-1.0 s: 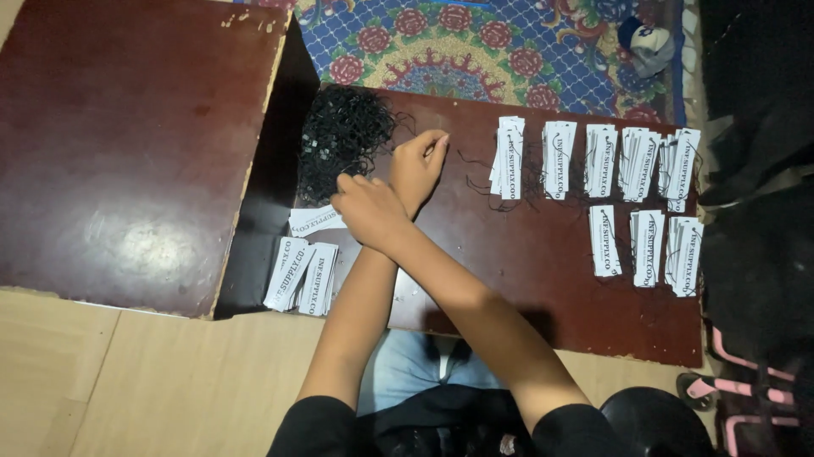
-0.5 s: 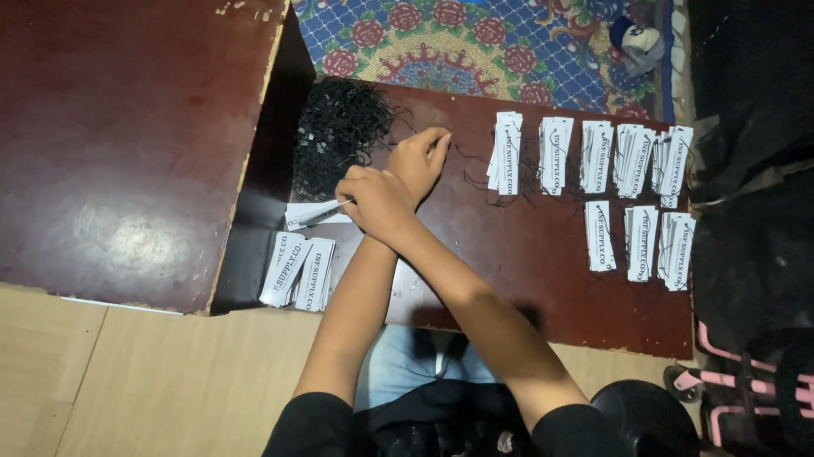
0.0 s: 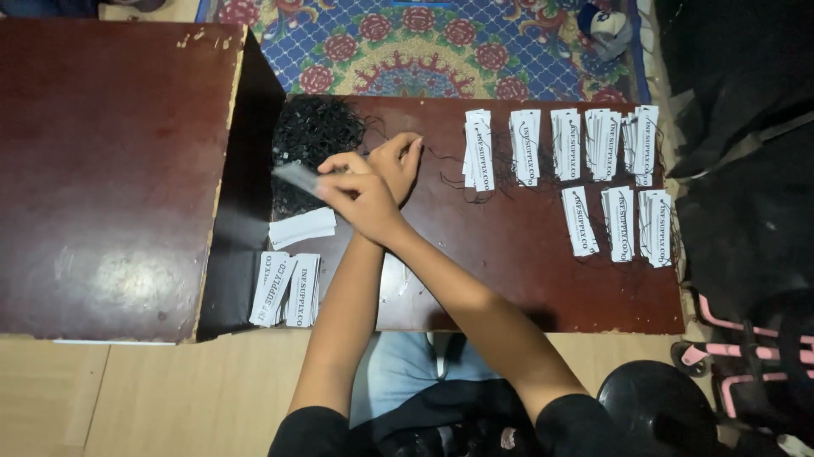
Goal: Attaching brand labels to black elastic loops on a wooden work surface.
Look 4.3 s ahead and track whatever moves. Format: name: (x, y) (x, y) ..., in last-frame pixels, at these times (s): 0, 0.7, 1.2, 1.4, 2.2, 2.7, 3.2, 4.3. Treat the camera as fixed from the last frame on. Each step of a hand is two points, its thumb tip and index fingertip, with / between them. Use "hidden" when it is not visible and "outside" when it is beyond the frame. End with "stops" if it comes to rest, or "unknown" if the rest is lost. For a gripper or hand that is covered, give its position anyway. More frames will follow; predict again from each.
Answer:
white brand label: (303, 179) (432, 155) (440, 175) (434, 174) (432, 175) (428, 179) (428, 176) (401, 139)
black elastic loop: hidden hidden (432, 145) (429, 145) (429, 146) (431, 153) (433, 150) (400, 141)
left hand: (421, 141)/(424, 142) (428, 142)/(431, 136) (434, 149)/(439, 142) (435, 151)/(439, 143) (435, 152)/(440, 145) (432, 151)/(439, 154) (430, 148)/(436, 150) (382, 118)/(383, 115)
right hand: (319, 189)/(312, 179) (450, 149)/(445, 139) (443, 151)/(448, 137) (435, 152)/(440, 140) (434, 154)/(438, 141) (437, 154)/(438, 148) (440, 151)/(441, 154) (432, 167)/(422, 165)

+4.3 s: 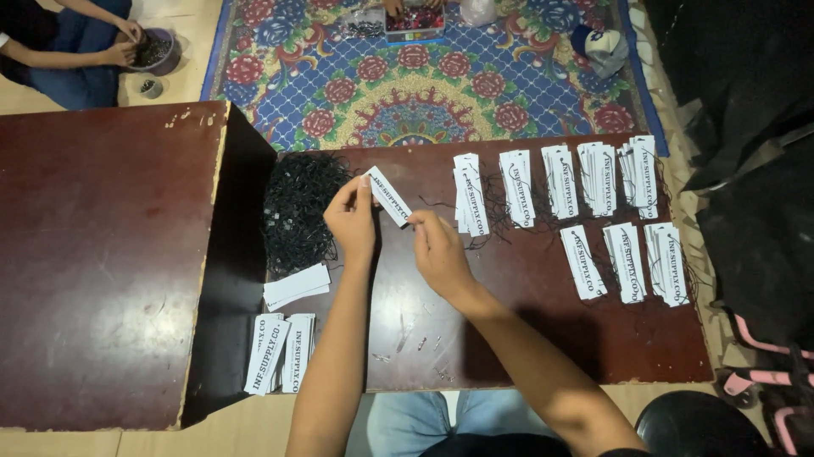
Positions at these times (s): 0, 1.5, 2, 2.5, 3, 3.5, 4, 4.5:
white brand label: (388, 197) (507, 209) (578, 253) (573, 250) (582, 261) stops
black elastic loop: (388, 198) (508, 206) (583, 254) (576, 245) (586, 255) stops
left hand: (367, 178)/(369, 175) (379, 178)/(391, 183) (387, 179)/(394, 187) (374, 178)/(385, 186) (338, 193)/(337, 179) (295, 209)/(281, 192) (306, 201)/(294, 193) (299, 221)/(295, 201)
right hand: (420, 225)/(409, 223) (513, 238)/(514, 229) (580, 279)/(592, 262) (550, 268)/(565, 255) (381, 240)/(384, 235) stops

